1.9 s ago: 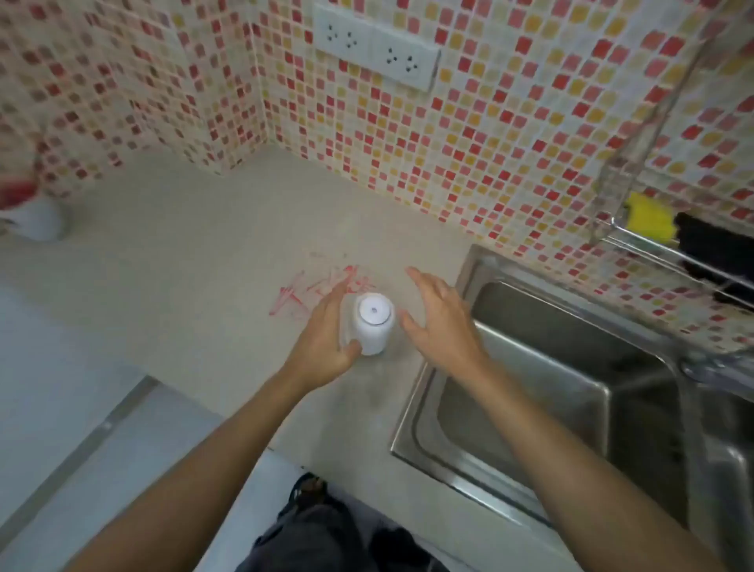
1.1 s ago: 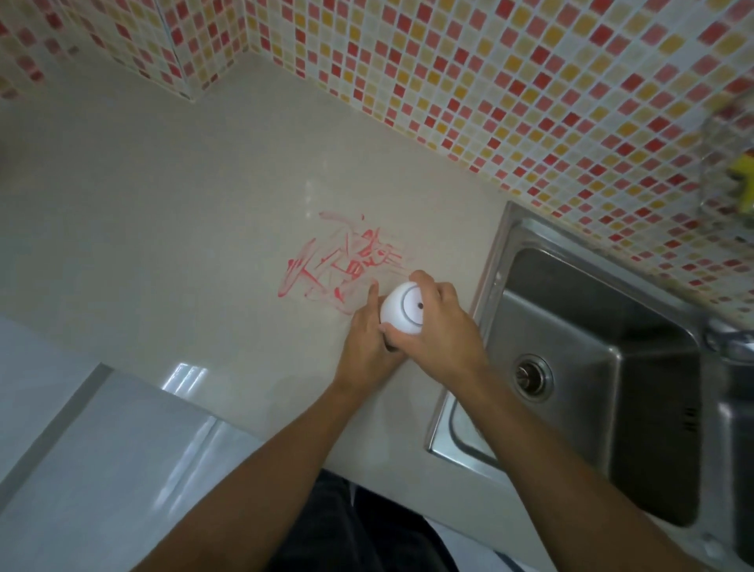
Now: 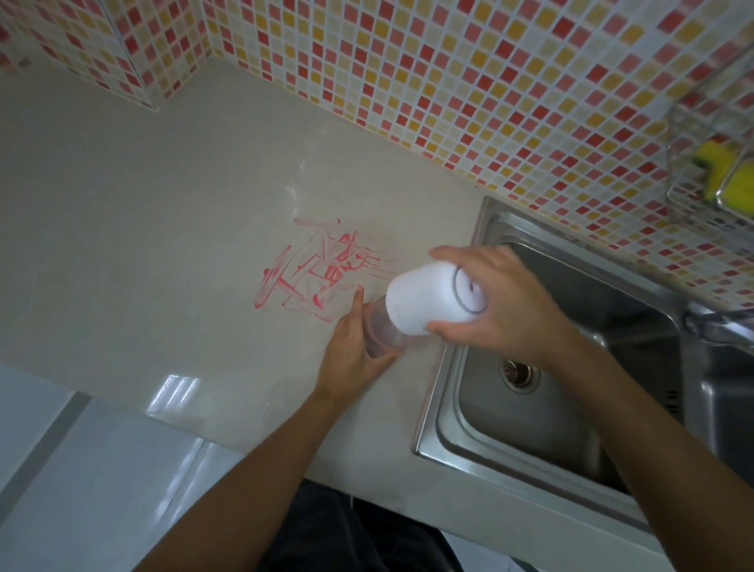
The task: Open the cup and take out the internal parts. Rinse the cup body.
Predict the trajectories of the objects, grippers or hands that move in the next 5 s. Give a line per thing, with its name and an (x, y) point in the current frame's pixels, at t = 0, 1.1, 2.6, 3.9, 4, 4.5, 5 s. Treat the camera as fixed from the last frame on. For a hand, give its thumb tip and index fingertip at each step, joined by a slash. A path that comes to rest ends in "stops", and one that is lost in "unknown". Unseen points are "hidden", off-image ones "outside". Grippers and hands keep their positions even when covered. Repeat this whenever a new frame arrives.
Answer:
clear plastic cup body: (383, 328) (373, 352) (545, 416) (725, 355) (716, 354) (719, 344) (720, 338)
chrome faucet handle: (700, 323) (700, 323) (700, 323) (701, 332) (686, 332) (691, 325) (691, 326)
left hand: (408, 348)/(356, 286) (397, 378)/(364, 327) (508, 419)/(546, 398) (714, 379)/(703, 340) (713, 378)/(702, 336) (720, 367)/(712, 327) (727, 365)/(718, 322)
right hand: (430, 326)/(433, 251) (406, 342)/(456, 281) (600, 479)/(591, 454) (741, 354)/(747, 342) (729, 351)/(736, 333) (711, 359)/(710, 326) (706, 361)/(714, 322)

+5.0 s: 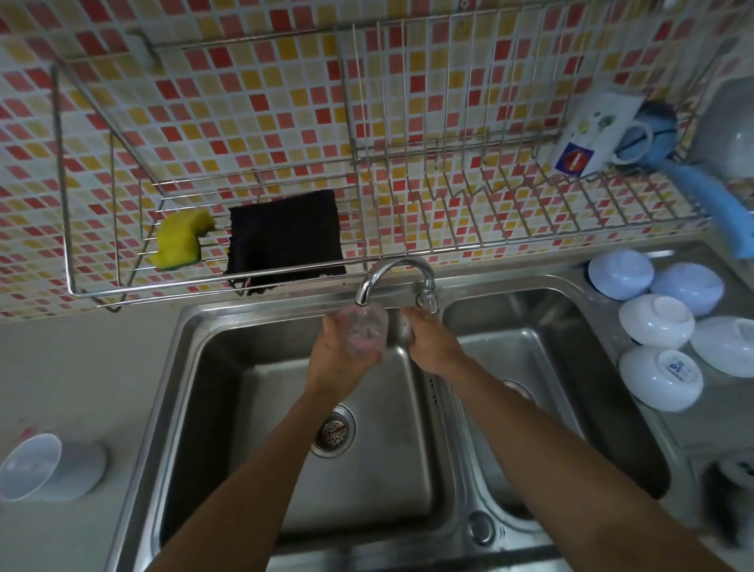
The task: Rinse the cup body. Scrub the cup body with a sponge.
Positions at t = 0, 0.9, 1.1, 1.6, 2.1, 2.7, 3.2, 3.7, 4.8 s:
clear plastic cup body: (362, 330) (357, 330) (355, 333) (360, 331) (354, 374) (337, 418) (324, 438) (273, 429) (150, 404)
yellow sponge: (181, 238) (181, 238) (181, 238) (181, 238) (181, 238) (181, 238) (181, 238) (181, 238) (103, 246)
left hand: (380, 351)/(355, 317) (380, 351)/(347, 316) (380, 353)/(343, 322) (383, 355)/(348, 320) (366, 398)/(339, 365) (347, 440)/(325, 397) (323, 469)/(307, 415) (287, 457)/(256, 411) (165, 442)/(140, 379)
right hand: (416, 341)/(404, 302) (430, 303)/(436, 298) (432, 306)/(431, 303) (434, 305)/(433, 304) (416, 409)/(418, 375) (422, 413)/(428, 384) (421, 413)/(427, 375) (328, 400)/(332, 363) (92, 273)/(72, 214)

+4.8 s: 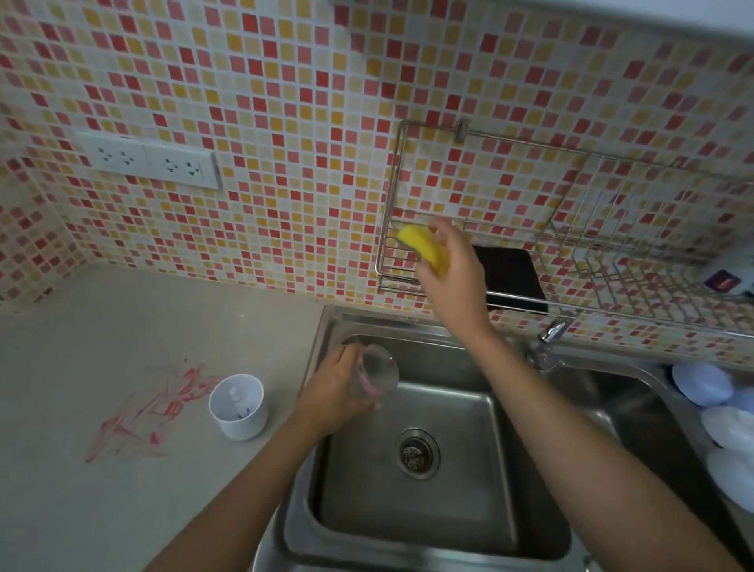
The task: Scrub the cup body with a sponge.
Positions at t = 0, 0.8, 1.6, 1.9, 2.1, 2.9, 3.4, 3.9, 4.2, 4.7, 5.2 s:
clear plastic cup body: (373, 372) (415, 391) (435, 385) (436, 379) (432, 376) (430, 379) (436, 375) (432, 363) (437, 369) (437, 374) (430, 373)
yellow sponge: (424, 246) (442, 416) (453, 392) (456, 388) (448, 399) (449, 388) (454, 389) (452, 396) (453, 374) (447, 382) (443, 403)
left hand: (382, 405)/(368, 350) (413, 413)/(416, 360) (433, 416)/(440, 360) (450, 426)/(434, 358) (435, 412)/(435, 353) (421, 405)/(440, 349) (437, 411)/(451, 351) (431, 394)/(432, 336) (427, 393)/(448, 341) (430, 397)/(449, 343) (421, 396)/(440, 342)
right hand: (419, 262)/(428, 221) (447, 427)/(429, 405) (466, 409)/(455, 397) (466, 405)/(456, 393) (459, 407)/(441, 384) (477, 402)/(449, 394) (460, 394)/(456, 396) (450, 387)/(438, 375) (480, 398)/(452, 386) (475, 411)/(446, 394) (468, 411)/(441, 402)

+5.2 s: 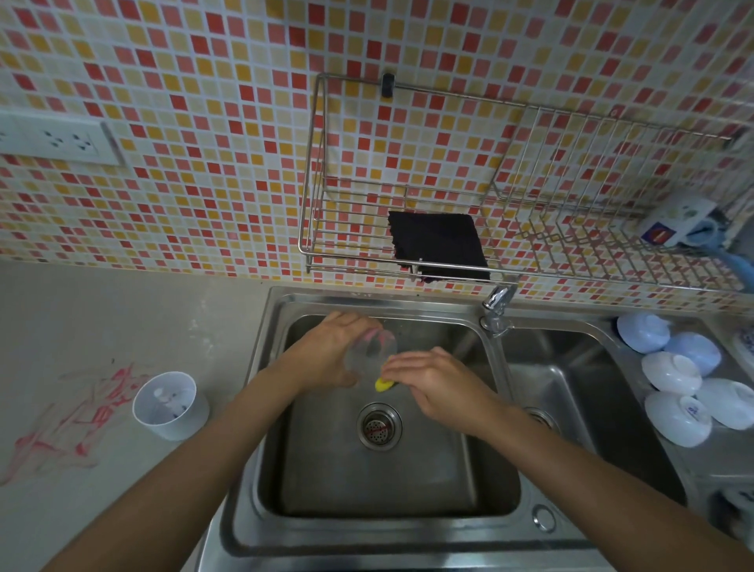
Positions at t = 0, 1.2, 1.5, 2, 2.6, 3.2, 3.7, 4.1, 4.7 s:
clear plastic cup body: (370, 353) (368, 344) (372, 349) (372, 343) (368, 344) (368, 341) (372, 337) stops
yellow sponge: (385, 382) (385, 376) (384, 363) (382, 343) (386, 358) (381, 345) (388, 352) (394, 352) (391, 346)
left hand: (361, 378)/(379, 320) (374, 378)/(373, 317) (373, 379)/(383, 321) (374, 378)/(390, 320) (374, 378)/(385, 317) (372, 374)/(375, 310) (374, 371)/(384, 304) (370, 371)/(378, 303) (386, 381)/(385, 303)
right hand: (411, 388)/(381, 382) (385, 371)/(367, 359) (398, 381)/(371, 378) (403, 379)/(375, 371) (397, 382)/(380, 370) (407, 363)/(380, 357) (409, 366)/(380, 357) (417, 369)/(392, 356) (397, 367)/(387, 358)

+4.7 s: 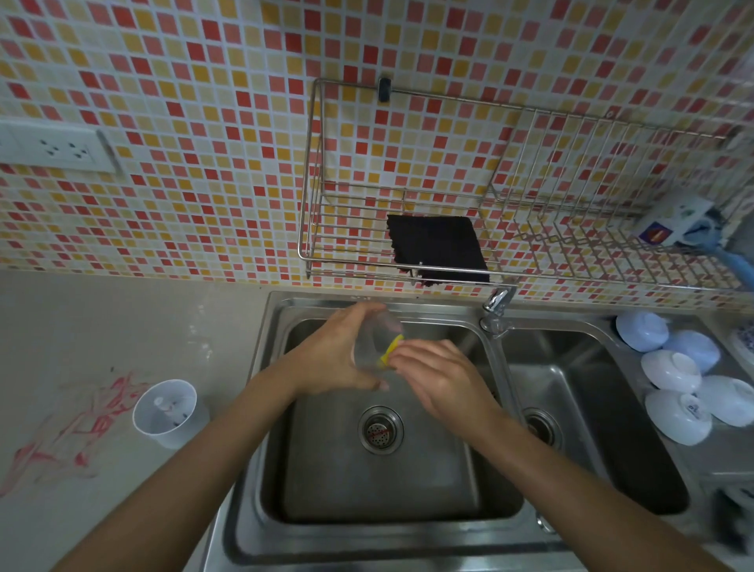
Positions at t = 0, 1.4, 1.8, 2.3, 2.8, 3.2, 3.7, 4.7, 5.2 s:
clear plastic cup body: (377, 341) (372, 356) (369, 349) (371, 352) (367, 351) (370, 342) (366, 354) (337, 338) (349, 343)
yellow sponge: (392, 350) (378, 375) (383, 362) (382, 374) (392, 360) (389, 344) (383, 348) (373, 224) (344, 246)
left hand: (388, 386)/(385, 307) (369, 390)/(387, 326) (373, 388)/(386, 318) (373, 388)/(387, 319) (373, 389)/(383, 319) (383, 387)/(375, 310) (367, 389)/(379, 322) (345, 371)/(339, 305) (361, 379)/(349, 315)
right hand: (399, 372)/(389, 363) (398, 384)/(374, 380) (408, 378)/(381, 373) (402, 379)/(378, 374) (407, 383)/(390, 372) (408, 367)/(388, 357) (409, 372)/(384, 363) (374, 198)/(374, 197) (354, 215)/(353, 233)

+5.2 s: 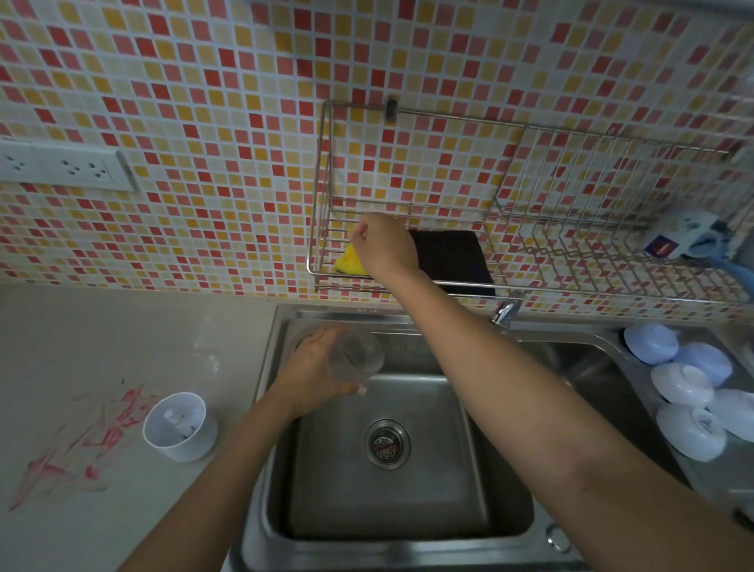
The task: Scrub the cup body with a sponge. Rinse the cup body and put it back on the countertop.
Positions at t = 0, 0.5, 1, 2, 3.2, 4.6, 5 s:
clear plastic cup body: (356, 356) (462, 353) (479, 346) (486, 352) (477, 350) (388, 479) (364, 471)
left hand: (367, 392)/(356, 328) (471, 386)/(459, 341) (497, 380)/(475, 332) (497, 373)/(487, 343) (492, 375)/(477, 332) (388, 508)/(402, 455) (381, 494)/(408, 465)
right hand: (360, 231)/(359, 248) (518, 352)/(523, 345) (488, 365)/(484, 343) (489, 370)/(485, 348) (494, 343)/(490, 348) (463, 497)/(470, 471) (461, 499)/(467, 470)

